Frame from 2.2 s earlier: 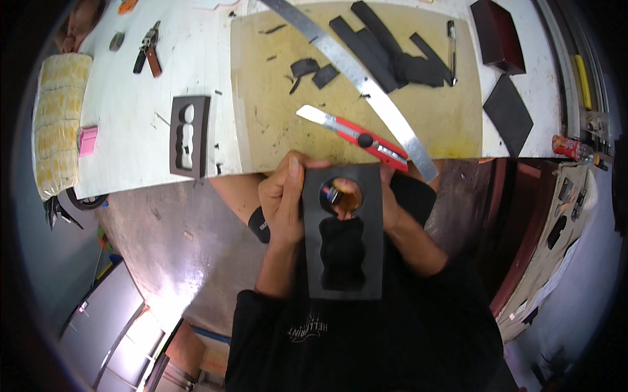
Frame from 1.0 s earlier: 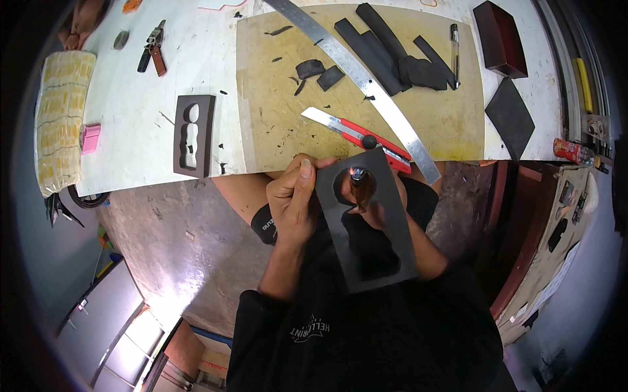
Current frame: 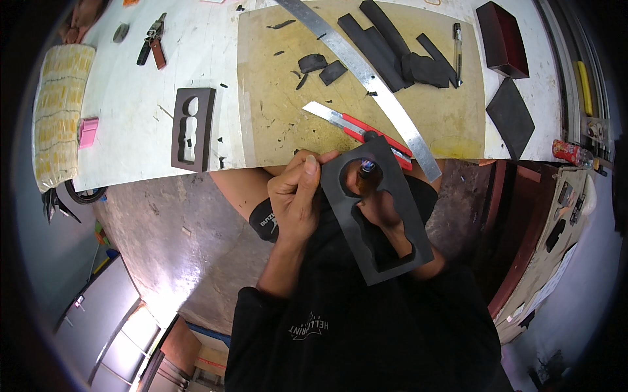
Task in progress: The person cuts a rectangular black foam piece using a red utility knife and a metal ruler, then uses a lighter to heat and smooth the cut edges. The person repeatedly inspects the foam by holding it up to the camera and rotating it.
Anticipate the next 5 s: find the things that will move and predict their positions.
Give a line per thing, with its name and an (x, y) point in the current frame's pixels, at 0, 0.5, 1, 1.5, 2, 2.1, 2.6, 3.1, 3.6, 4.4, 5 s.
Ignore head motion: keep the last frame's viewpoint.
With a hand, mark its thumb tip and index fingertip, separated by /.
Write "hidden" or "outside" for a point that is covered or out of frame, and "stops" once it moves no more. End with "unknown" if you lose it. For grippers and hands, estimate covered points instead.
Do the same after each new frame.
black foam block with cutout: (376, 211) (366, 217) (334, 231) (340, 235) (305, 196) (298, 194) (329, 206) (281, 169) (303, 100) (316, 104) (324, 144)
yellow lighter: (366, 180) (358, 192) (354, 208) (349, 227) (383, 203) (381, 215) (364, 204) (414, 174) (395, 145) (367, 188) (415, 173)
left hand: (310, 158)/(321, 188) (307, 154)/(329, 174) (301, 149)/(333, 160) (316, 148)/(344, 163) (298, 160)/(318, 150) (294, 163)/(313, 153) (306, 163)/(327, 161) (309, 159)/(338, 157) (310, 158)/(317, 145) (320, 167)/(306, 152) (280, 148)/(255, 117)
right hand: (377, 167)/(351, 165) (364, 169)/(340, 162) (352, 230)/(347, 197) (344, 222)/(332, 198) (378, 190)/(364, 174) (375, 197)/(360, 181) (364, 201)/(331, 174) (384, 163)/(390, 126) (358, 144)/(361, 132) (377, 174)/(359, 141) (377, 171)/(373, 142)

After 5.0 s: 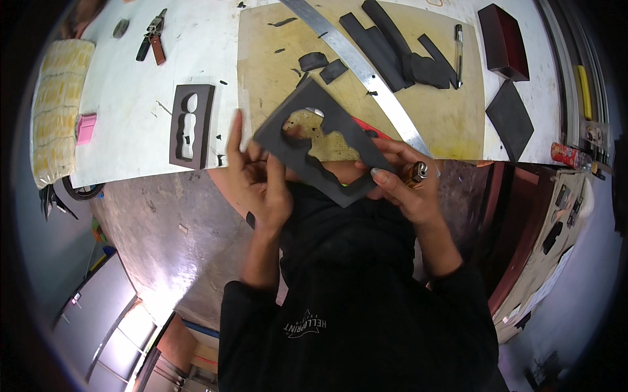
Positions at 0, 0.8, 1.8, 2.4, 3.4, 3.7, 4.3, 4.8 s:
black foam block with cutout: (324, 143) (325, 125) (352, 148) (354, 189) (367, 183) (328, 180) (319, 194) (322, 165)
yellow lighter: (414, 173) (402, 173) (411, 167) (396, 180) (396, 173) (396, 171) (445, 113) (447, 112)
left hand: (280, 146)/(255, 115) (315, 161)/(302, 128) (342, 211)/(325, 161) (339, 176)/(333, 164) (336, 195)/(305, 133) (294, 186)/(264, 132) (276, 176)/(268, 131) (284, 171)/(261, 123)
right hand: (376, 170)/(373, 141) (364, 169)/(360, 149) (375, 164)/(370, 141) (366, 180)/(348, 166) (381, 172)/(336, 156) (383, 171)/(363, 153) (443, 112)/(446, 100) (373, 145)/(381, 120)

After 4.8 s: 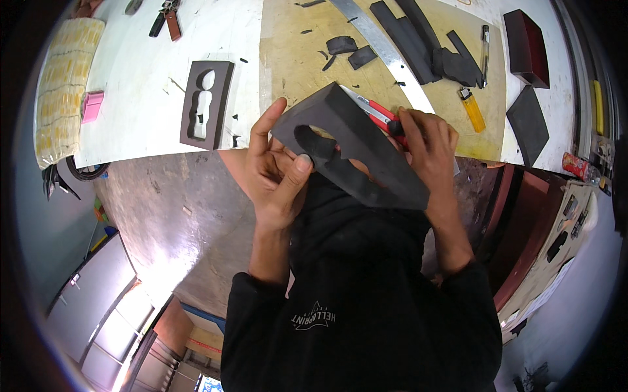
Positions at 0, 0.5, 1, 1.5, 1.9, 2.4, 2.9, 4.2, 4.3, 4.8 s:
black foam block with cutout: (348, 152) (328, 114) (315, 103) (312, 100) (320, 100) (318, 104) (321, 102) (325, 99) stops
red utility knife: (385, 119) (410, 131) (414, 166) (366, 173) (341, 171) (337, 169) (350, 163) (359, 159) stops
left hand: (309, 156)/(285, 104) (298, 153)/(266, 120) (298, 151)/(266, 120) (300, 148)/(269, 130) (302, 151)/(270, 134) (304, 149)/(273, 131) (307, 141)/(274, 118) (305, 135)/(275, 114) stops
right hand: (396, 137)/(407, 111) (410, 148)/(426, 130) (409, 183)/(423, 163) (379, 205)/(389, 166) (362, 196)/(369, 152) (360, 188)/(363, 145) (366, 184)/(371, 141) (370, 181)/(372, 137) (371, 180)/(372, 137) (375, 183)/(375, 139)

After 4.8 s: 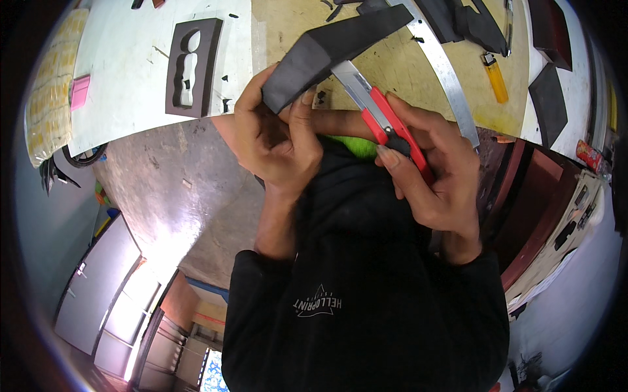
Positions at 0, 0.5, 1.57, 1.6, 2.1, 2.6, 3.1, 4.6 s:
red utility knife: (386, 121) (384, 119) (386, 125) (389, 128) (383, 125) (376, 116) (388, 127) (404, 112)
right hand: (392, 151)/(393, 98) (388, 148)/(391, 96) (393, 152)/(395, 103) (396, 155)/(399, 107) (391, 157)/(392, 108) (382, 144)/(381, 97) (394, 154)/(400, 106) (404, 147)/(415, 96)

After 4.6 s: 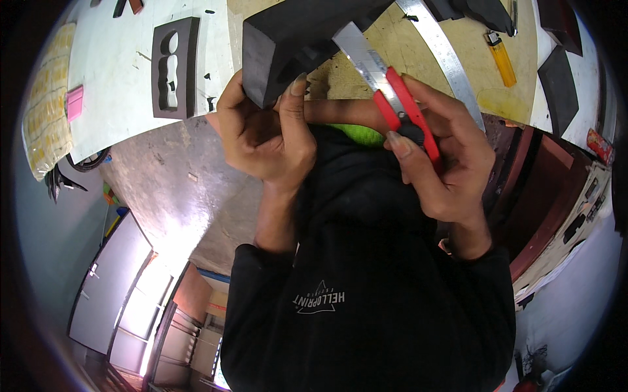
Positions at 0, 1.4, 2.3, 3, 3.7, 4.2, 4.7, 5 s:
black foam block with cutout: (309, 34) (377, 79) (399, 108) (339, 69) (342, 66) (371, 61) (363, 61) (365, 60)
yellow lighter: (500, 59) (500, 59) (500, 59) (500, 59) (520, 80) (477, 136) (455, 124) (453, 125)
red utility knife: (395, 101) (489, 87) (490, 102) (458, 52) (462, 58) stops
left hand: (300, 82)/(252, 65) (329, 126)/(294, 88) (370, 173)/(332, 119) (322, 143)/(307, 154) (324, 136)/(313, 146) (313, 131)/(302, 124) (338, 127)/(333, 107) (331, 124)/(336, 108)
right hand: (398, 140)/(408, 81) (444, 110)/(451, 84) (457, 116)/(458, 81) (453, 68)/(471, 47) (512, 78)/(507, 79) (427, 149)/(425, 129) (413, 125)/(419, 120) (411, 127)/(418, 122)

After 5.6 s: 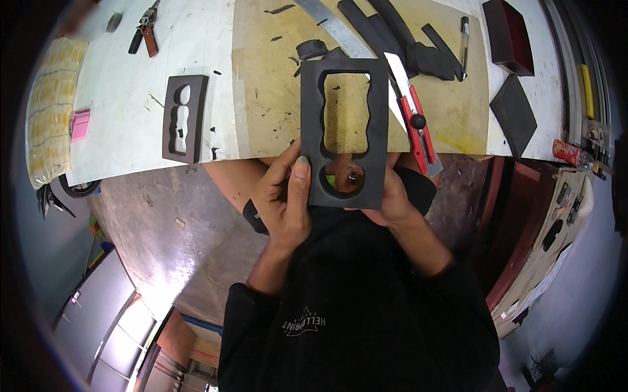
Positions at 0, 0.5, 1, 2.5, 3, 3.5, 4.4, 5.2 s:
black foam block with cutout: (343, 132) (349, 139) (352, 141) (355, 145) (306, 107) (300, 105) (289, 106) (304, 153)
yellow lighter: (354, 179) (345, 181) (347, 182) (348, 182) (394, 210) (347, 230) (369, 199) (349, 177)
left hand: (294, 163)/(305, 142) (301, 164)/(303, 136) (302, 164)/(308, 138) (303, 163)/(312, 138) (296, 166)/(296, 144) (311, 170)/(296, 148) (303, 164)/(285, 142) (322, 166)/(318, 156)
right hand: (364, 156)/(333, 162) (358, 162)/(333, 162) (353, 164)/(330, 163) (361, 159)/(333, 157) (364, 231)/(378, 154) (310, 266)/(331, 152) (362, 196)/(349, 191) (355, 148)/(336, 173)

